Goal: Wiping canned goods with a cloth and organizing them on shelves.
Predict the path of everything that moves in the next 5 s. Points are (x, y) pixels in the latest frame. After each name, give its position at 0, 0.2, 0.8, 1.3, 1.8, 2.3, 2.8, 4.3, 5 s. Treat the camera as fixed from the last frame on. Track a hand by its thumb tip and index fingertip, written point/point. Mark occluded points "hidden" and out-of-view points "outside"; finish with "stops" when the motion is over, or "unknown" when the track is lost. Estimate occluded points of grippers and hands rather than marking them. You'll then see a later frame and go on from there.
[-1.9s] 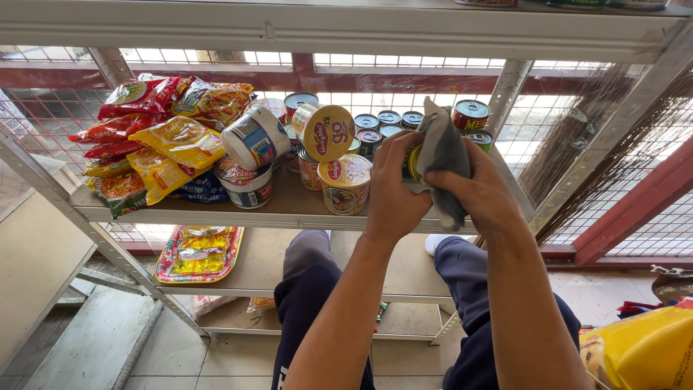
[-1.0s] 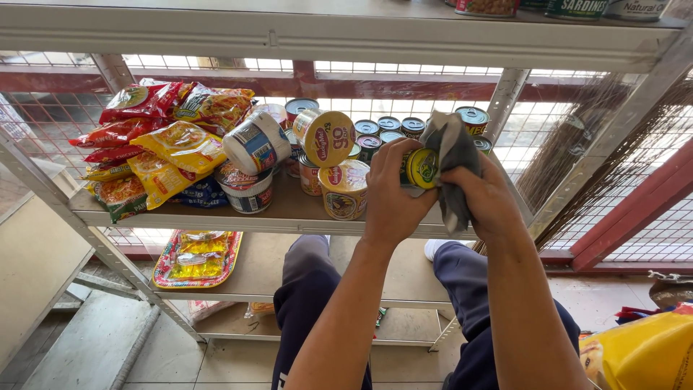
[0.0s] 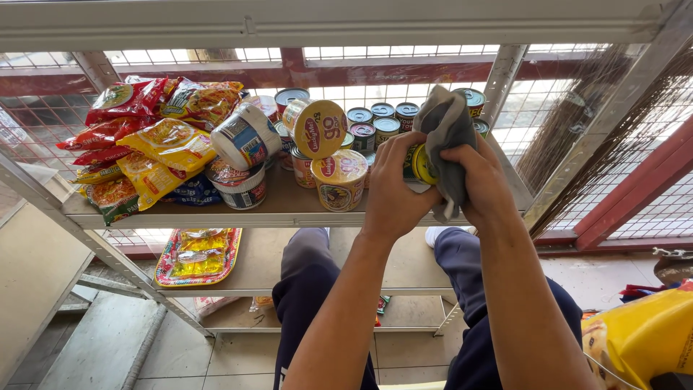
right hand: (441, 158)/(444, 136) (421, 158)/(433, 139) (430, 169)/(441, 137) (431, 162)/(446, 145) (431, 158)/(444, 147) (461, 151)/(458, 132) (431, 148)/(443, 134) (453, 147)/(441, 124) (424, 161)/(442, 130)

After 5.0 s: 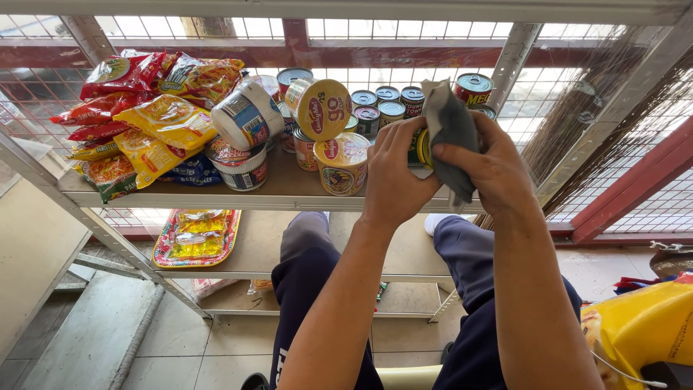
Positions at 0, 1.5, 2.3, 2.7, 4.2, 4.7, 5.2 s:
gray cloth: (450, 136) (461, 127) (428, 145) (413, 155) (430, 159) (422, 175) (418, 179)
green and yellow Mega sardines can: (420, 148) (424, 146) (403, 149) (384, 139) outside outside outside
left hand: (441, 167)/(431, 118) (445, 166)/(429, 119) (392, 110)/(404, 136) (358, 117)/(389, 133) outside outside outside
right hand: (431, 148)/(450, 116) (436, 141)/(453, 122) (409, 133)/(412, 142) (391, 169)/(405, 122) (427, 171)/(413, 151) (425, 181)/(411, 172) (426, 192)/(410, 176)

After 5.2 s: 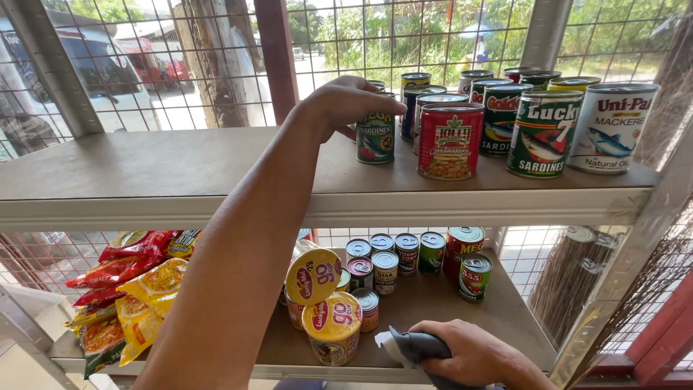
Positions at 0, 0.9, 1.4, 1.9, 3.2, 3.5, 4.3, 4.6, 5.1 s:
gray cloth: (418, 349) (429, 350) (482, 294) (570, 287) (505, 279) (435, 281) (439, 289) (438, 291) (394, 288)
green and yellow Mega sardines can: (375, 130) (376, 124) (370, 150) stops
dark Young's Town sardines can: (406, 253) (406, 253) (406, 253) (406, 253) (459, 287) (404, 277) (407, 284) (409, 273) (362, 278)
left hand: (400, 112)/(380, 106) (397, 123)/(367, 97) (404, 109)/(368, 79) (485, 306)/(480, 310) (469, 275)/(428, 245) (422, 250)/(398, 250) (390, 240)/(402, 253) (388, 234)/(402, 243) (350, 243)/(362, 252)
right hand: (427, 368)/(410, 344) (434, 366)/(420, 343) (485, 294)/(484, 276) (578, 278)/(570, 274) (503, 274)/(501, 265) (430, 259)/(437, 240) (424, 272)/(437, 294) (408, 279)/(428, 295) (367, 275)/(380, 282)

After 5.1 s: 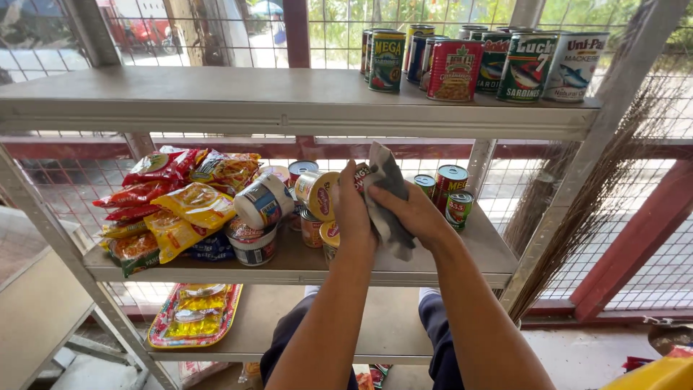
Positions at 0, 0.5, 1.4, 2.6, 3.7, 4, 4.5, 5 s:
gray cloth: (388, 197) (409, 193) (427, 189) (431, 205) (444, 178) (440, 183) stops
dark Young's Town sardines can: (363, 184) (389, 174) (395, 183) (414, 185) (416, 193) (414, 188) (415, 191) (420, 193)
left hand: (354, 154)/(360, 170) (382, 152)/(386, 158) (405, 166)/(406, 161) (439, 189)/(423, 154) (434, 207)/(430, 166) (429, 204)/(426, 165) (428, 205)/(428, 169) (433, 209)/(432, 172)
right hand: (367, 183)/(375, 197) (384, 183)/(394, 195) (420, 161)/(414, 186) (440, 158)/(423, 179) (422, 174)/(434, 168) (414, 191)/(430, 175) (415, 188)/(429, 179) (422, 185)/(434, 180)

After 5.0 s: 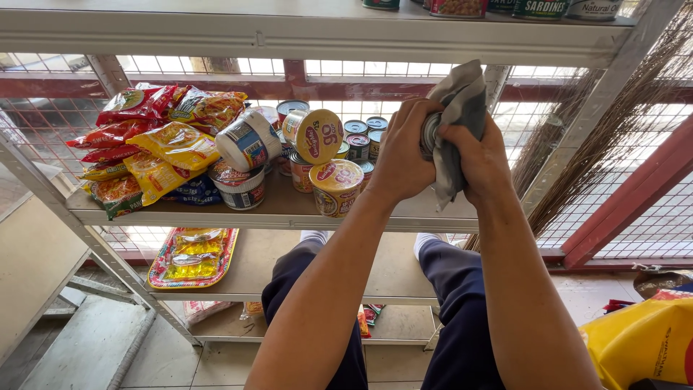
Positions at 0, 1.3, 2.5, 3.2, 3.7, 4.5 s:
gray cloth: (459, 124) (451, 138) (445, 144) (450, 149) stops
left hand: (444, 151)/(446, 109) (424, 156)/(444, 106) (426, 151)/(436, 107) (435, 157)/(438, 116) (434, 154)/(433, 114) (430, 160)/(432, 116)
right hand: (434, 124)/(448, 118) (419, 133)/(444, 104) (429, 137)/(439, 113) (424, 142)/(454, 101) (420, 140)/(444, 123) (424, 149)/(440, 131)

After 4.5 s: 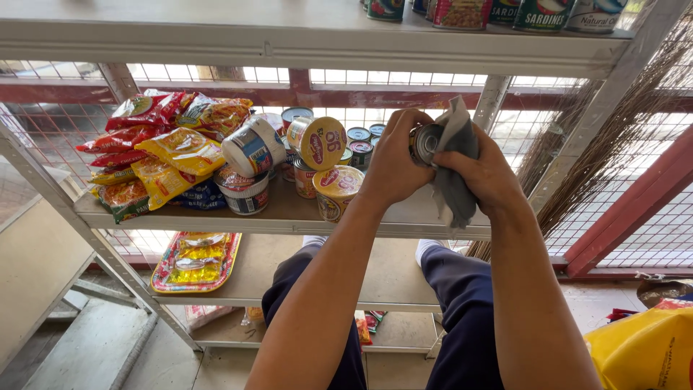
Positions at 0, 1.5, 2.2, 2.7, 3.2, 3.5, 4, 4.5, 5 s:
gray cloth: (456, 157) (454, 155) (468, 157) (467, 160) (458, 160) (459, 161) (461, 162) (448, 175) (445, 178)
dark Young's Town sardines can: (424, 145) (431, 150) (438, 153) (432, 153) (427, 146) (429, 161) (427, 164) (422, 173) (417, 162)
left hand: (432, 168)/(433, 126) (440, 165)/(443, 126) (449, 173)/(451, 131) (444, 172)/(446, 132) (434, 165)/(435, 127) (449, 172)/(446, 132) (445, 181)/(449, 134) (437, 188)/(443, 146) (427, 175)/(444, 133)
right hand: (425, 158)/(441, 141) (437, 137)/(449, 124) (455, 145)/(463, 128) (446, 144)/(458, 130) (439, 143)/(449, 140) (438, 143)/(451, 135) (441, 147)/(459, 125) (432, 156)/(444, 132) (423, 159)/(438, 141)

